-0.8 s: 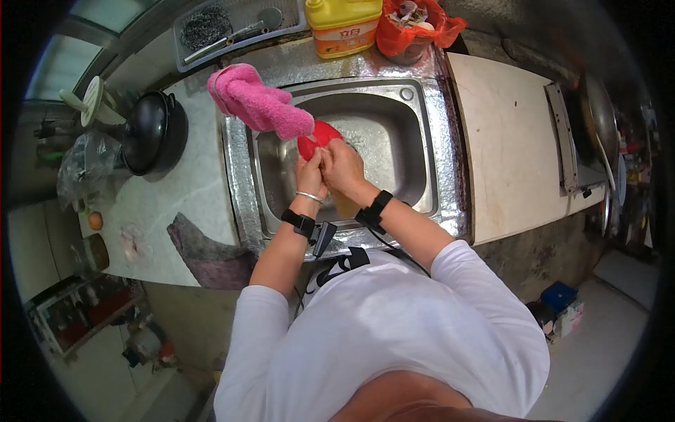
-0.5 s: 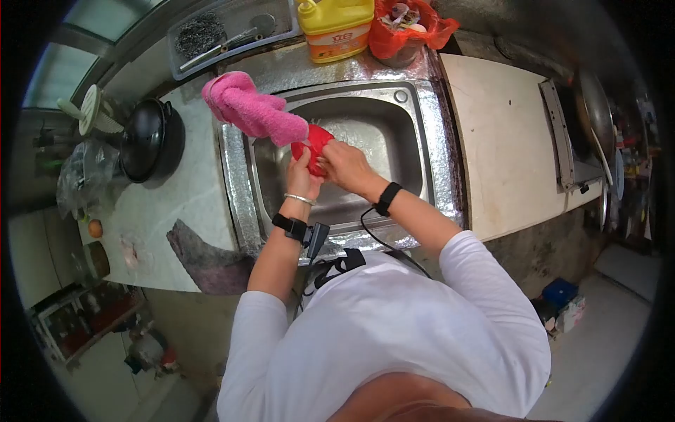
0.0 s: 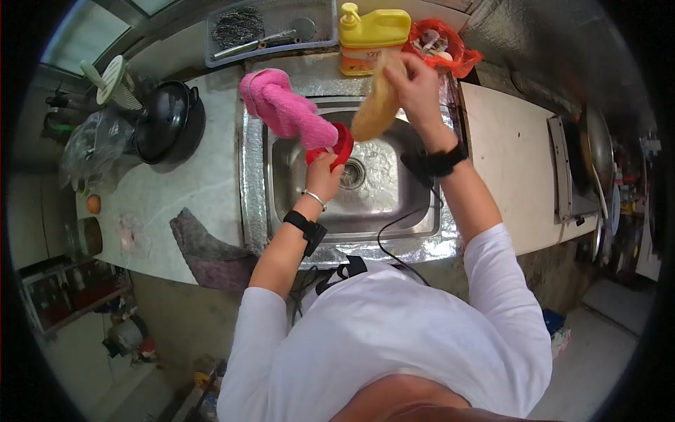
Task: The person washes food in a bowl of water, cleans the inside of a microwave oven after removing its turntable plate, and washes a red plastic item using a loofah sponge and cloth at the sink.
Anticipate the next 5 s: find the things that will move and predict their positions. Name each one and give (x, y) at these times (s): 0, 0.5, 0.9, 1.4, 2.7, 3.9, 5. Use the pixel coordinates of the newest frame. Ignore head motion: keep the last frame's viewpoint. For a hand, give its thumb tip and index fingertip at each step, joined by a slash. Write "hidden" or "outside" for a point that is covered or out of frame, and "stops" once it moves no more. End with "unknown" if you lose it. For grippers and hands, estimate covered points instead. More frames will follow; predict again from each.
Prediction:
red plastic lid: (332, 147) (326, 160) (323, 165) (337, 159) (355, 169) (320, 192) (119, 270)
long yellow loofah sponge: (380, 100) (289, 18) (304, 27) stops
left hand: (341, 167)/(338, 159) (329, 184)/(330, 177) (331, 176)/(333, 171) (311, 158)/(324, 152) (286, 141)/(280, 124) (329, 202)/(294, 172) (119, 272)/(108, 271)
right hand: (386, 67)/(387, 59) outside (326, 149)/(324, 150) (359, 153)/(368, 148) (367, 166)/(370, 158) (332, 198)/(334, 177) (415, 220)/(420, 210)

